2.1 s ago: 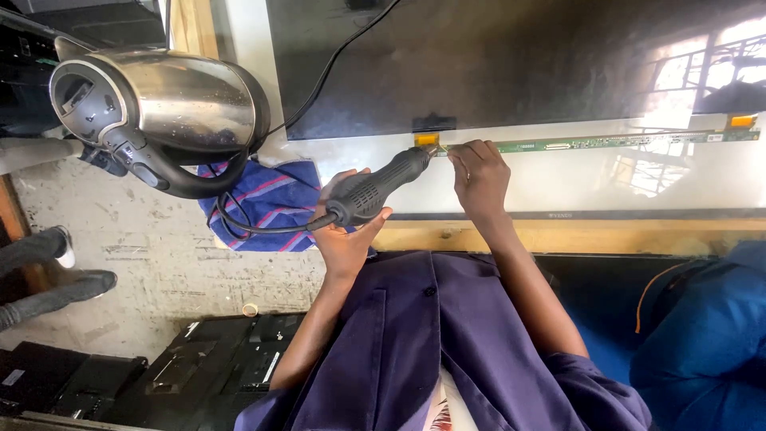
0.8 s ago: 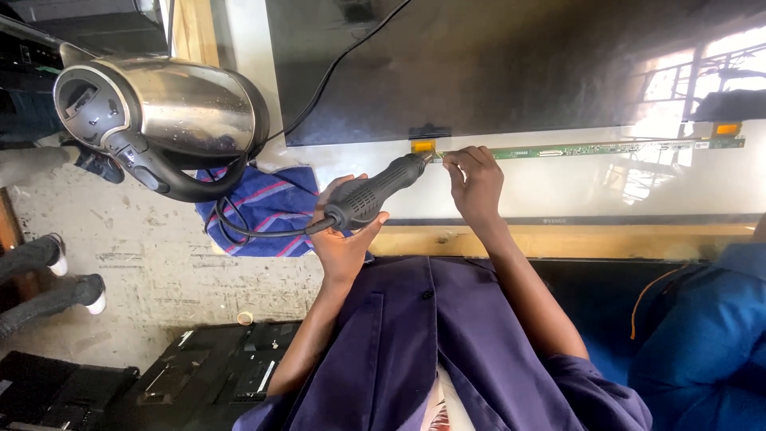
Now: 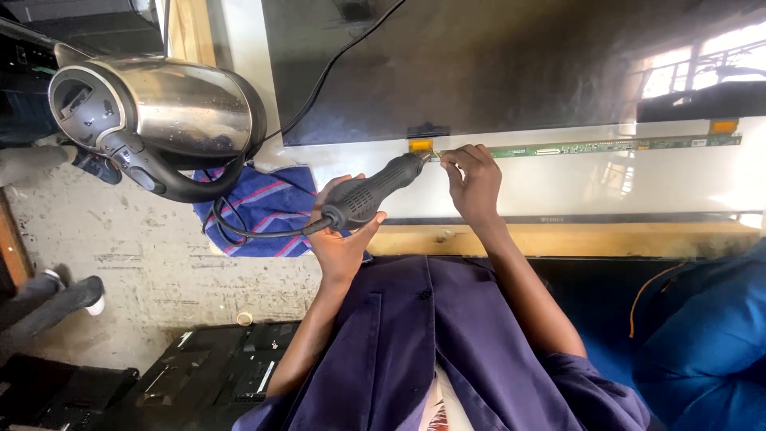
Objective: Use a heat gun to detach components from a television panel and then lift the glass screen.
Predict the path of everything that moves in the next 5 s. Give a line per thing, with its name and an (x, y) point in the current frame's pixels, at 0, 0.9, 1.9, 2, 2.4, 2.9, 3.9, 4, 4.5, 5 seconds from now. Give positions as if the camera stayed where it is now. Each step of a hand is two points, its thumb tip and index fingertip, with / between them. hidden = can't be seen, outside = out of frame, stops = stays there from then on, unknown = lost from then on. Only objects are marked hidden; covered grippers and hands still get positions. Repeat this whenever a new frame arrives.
black heat gun: (373, 189) (375, 189) (377, 189) (377, 189) (377, 189) (378, 190) (376, 195) (375, 197) (371, 202) (289, 239)
small thin stick tool: (437, 157) (438, 156) (440, 156) (440, 156) (440, 156) (440, 157) (442, 161) (444, 164) (449, 167) (454, 136)
left hand: (383, 210)/(346, 176) (387, 212)/(348, 178) (388, 211)/(350, 178) (388, 212)/(349, 178) (388, 212)/(349, 178) (388, 213)/(350, 178) (390, 216)/(350, 183) (391, 219)/(351, 183) (384, 220)/(348, 185) (287, 267)/(251, 237)
right hand: (443, 162)/(441, 162) (444, 162)/(443, 161) (445, 162)/(444, 162) (445, 162)/(444, 162) (445, 163)/(444, 163) (445, 164)/(444, 164) (446, 168)/(446, 168) (447, 171)/(448, 171) (458, 174)/(455, 174) (471, 139)/(464, 142)

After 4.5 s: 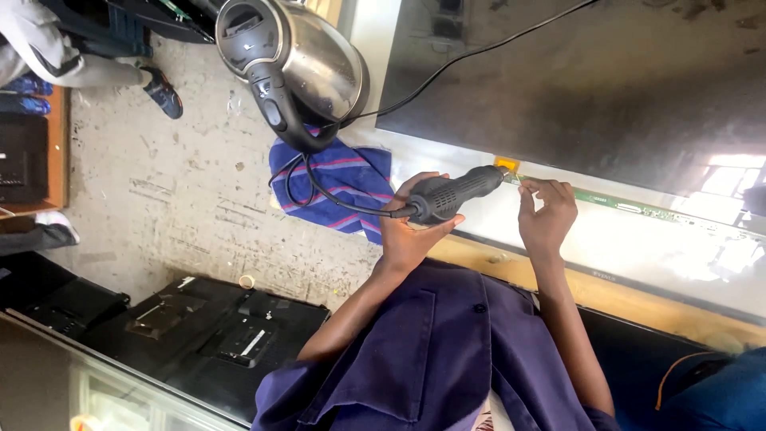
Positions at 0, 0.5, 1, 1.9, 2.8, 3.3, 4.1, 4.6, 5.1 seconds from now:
black heat gun: (455, 193) (372, 211) (233, 225) (221, 222) (221, 215) (290, 197) (410, 141) (417, 135) (432, 132)
small thin stick tool: (518, 178) (534, 149) hidden hidden hidden (470, 101) (509, 133) (506, 126) (507, 126)
left hand: (463, 213)/(437, 172) (365, 237)/(331, 201) (198, 280)/(208, 242) (190, 273)/(199, 239) (189, 269)/(199, 233) (280, 238)/(255, 199) (417, 164)/(381, 127) (423, 158)/(387, 119) (434, 153)/(405, 113)
right hand: (525, 187)/(523, 186) (551, 156)/(544, 157) outside outside outside (477, 106)/(477, 105) (519, 140)/(518, 138) (515, 135)/(513, 132) (511, 135)/(512, 132)

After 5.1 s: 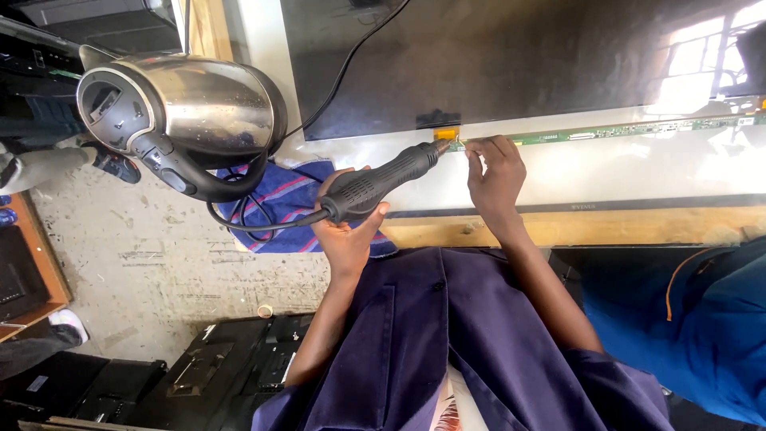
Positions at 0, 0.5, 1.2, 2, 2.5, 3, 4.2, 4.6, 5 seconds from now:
left hand: (389, 201)/(349, 169) (395, 197)/(356, 166) (397, 197)/(358, 166) (395, 197)/(358, 165) (394, 198)/(356, 167) (393, 197)/(356, 166) (399, 199)/(357, 166) (404, 195)/(363, 164) (396, 196)/(355, 165)

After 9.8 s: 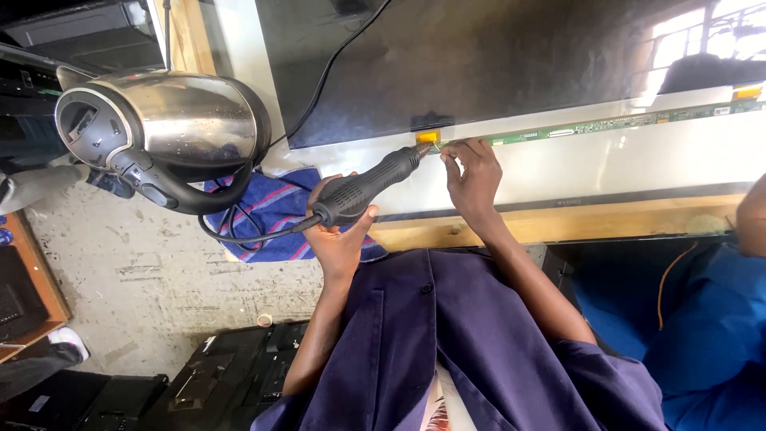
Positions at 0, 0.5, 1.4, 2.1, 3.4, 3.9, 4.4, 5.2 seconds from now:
black heat gun: (367, 186) (367, 185) (367, 186) (366, 187) hidden hidden (334, 245) (374, 234)
small thin stick tool: (438, 147) (438, 147) (437, 148) (436, 150) (448, 225) (427, 227) (520, 258) (476, 162)
right hand: (443, 155)/(441, 154) (442, 154)/(442, 154) (443, 154)/(442, 154) (441, 156)/(440, 155) (453, 229)/(449, 219) (430, 234)/(426, 226) (524, 261)/(520, 255) (486, 172)/(480, 168)

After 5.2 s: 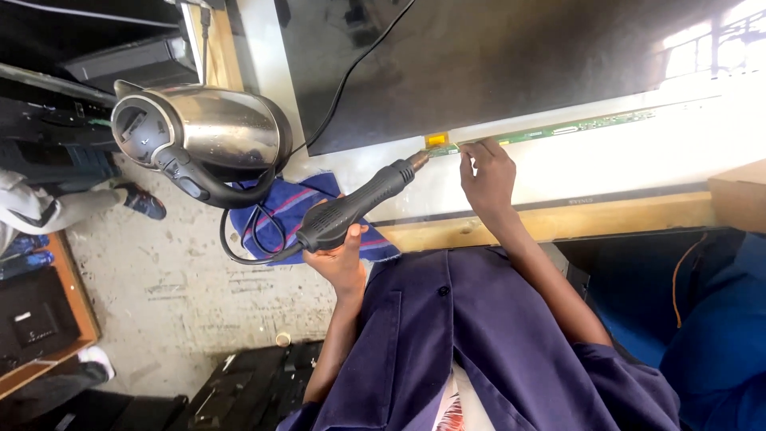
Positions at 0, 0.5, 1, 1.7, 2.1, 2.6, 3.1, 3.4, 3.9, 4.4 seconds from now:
black heat gun: (359, 204) (377, 186) (385, 181) stops
left hand: (359, 222)/(326, 205) (382, 200)/(348, 186) (393, 192)/(369, 183) (391, 196)/(364, 185) (391, 195)/(360, 181) stops

